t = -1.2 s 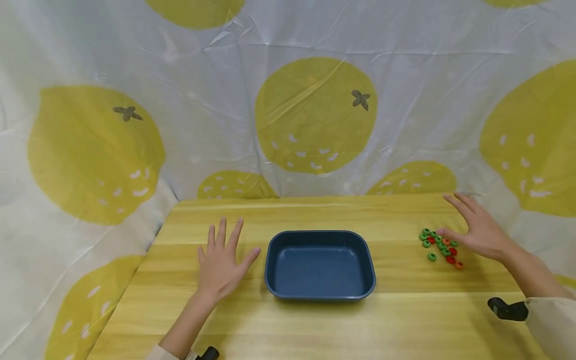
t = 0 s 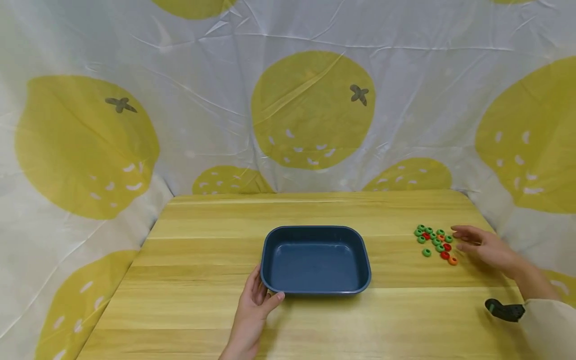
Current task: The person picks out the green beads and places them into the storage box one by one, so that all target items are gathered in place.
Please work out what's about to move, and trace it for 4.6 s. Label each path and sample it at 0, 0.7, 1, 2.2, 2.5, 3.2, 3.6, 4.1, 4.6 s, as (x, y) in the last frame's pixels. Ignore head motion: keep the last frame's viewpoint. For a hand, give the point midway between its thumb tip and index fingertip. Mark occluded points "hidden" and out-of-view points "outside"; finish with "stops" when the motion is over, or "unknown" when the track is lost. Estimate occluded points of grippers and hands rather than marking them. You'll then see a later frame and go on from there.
green bead: (449, 239) (451, 235) (442, 226) (371, 212) (358, 214) (320, 218) (299, 219) (276, 227) (326, 275)
right hand: (448, 237) (445, 236) (435, 227) (366, 216) (353, 216) (317, 221) (295, 224) (275, 232) (288, 227)

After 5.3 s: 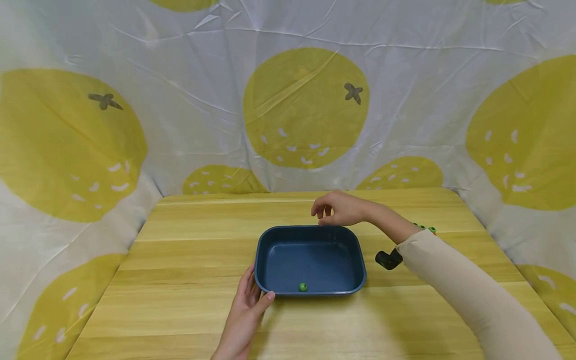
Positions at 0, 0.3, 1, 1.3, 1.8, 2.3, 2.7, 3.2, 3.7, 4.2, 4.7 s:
green bead: (432, 230) (432, 230) (432, 230) (432, 230) (432, 230) (432, 230) (432, 230) (432, 230) (432, 227) (422, 221) (401, 219)
right hand: (309, 221) (319, 220) (346, 220) (358, 219) (381, 217) (410, 216) (426, 225) (425, 231) (425, 229) (415, 223) (394, 221)

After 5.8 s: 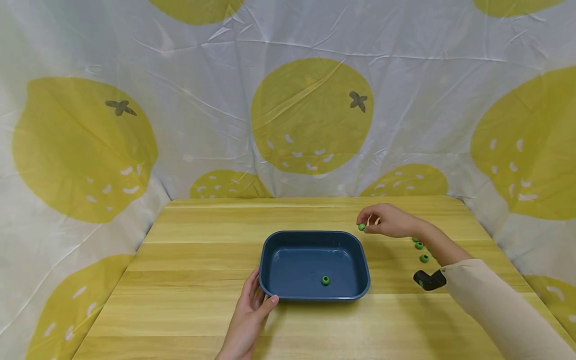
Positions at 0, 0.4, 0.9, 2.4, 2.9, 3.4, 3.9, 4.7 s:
green bead: (362, 227) (341, 230) (321, 233) (289, 256) stops
right hand: (356, 230) (336, 232) (314, 235) (311, 235) (328, 233) (343, 229) (359, 223) (398, 220)

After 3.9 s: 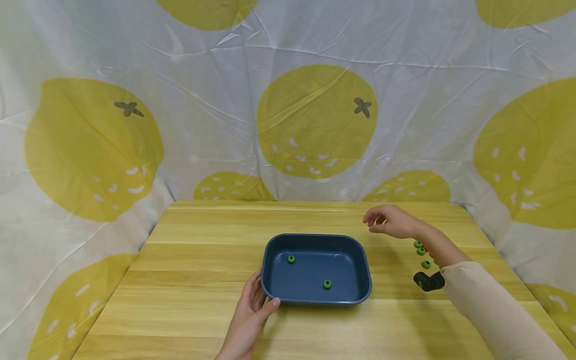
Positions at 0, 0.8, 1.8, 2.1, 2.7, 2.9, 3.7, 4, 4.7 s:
green bead: (428, 241) (428, 241) (428, 241) (428, 241) (423, 240) (422, 239) (420, 232) (416, 230) (399, 229)
right hand: (361, 227) (400, 225) (427, 241) (425, 241) (420, 241) (419, 242) (414, 236) (409, 233) (393, 233)

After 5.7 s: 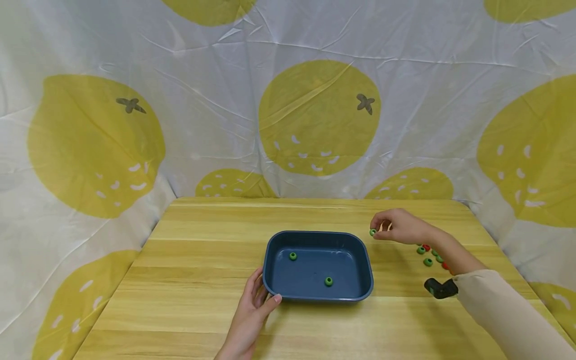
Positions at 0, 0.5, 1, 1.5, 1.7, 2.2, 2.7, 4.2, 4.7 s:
green bead: (373, 232) (355, 234) (335, 235) (313, 234) (304, 236) (284, 259) stops
right hand: (367, 236) (349, 238) (329, 239) (306, 238) (296, 239) (283, 238) (298, 237) (351, 227) (377, 219)

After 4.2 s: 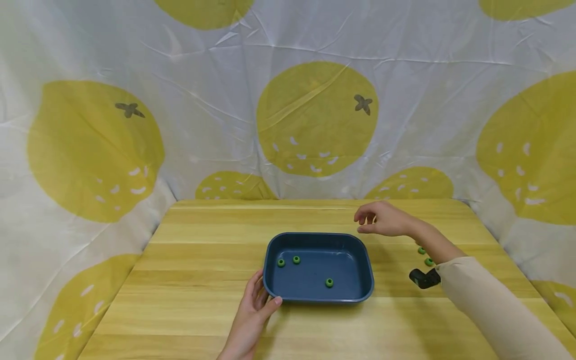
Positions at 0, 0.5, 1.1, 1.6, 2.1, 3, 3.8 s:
green bead: (418, 234) (418, 234) (418, 234) (418, 234) (420, 233) (400, 226) (375, 222)
right hand: (351, 228) (376, 219) (403, 220) (412, 232) (414, 235) (393, 225) (369, 226)

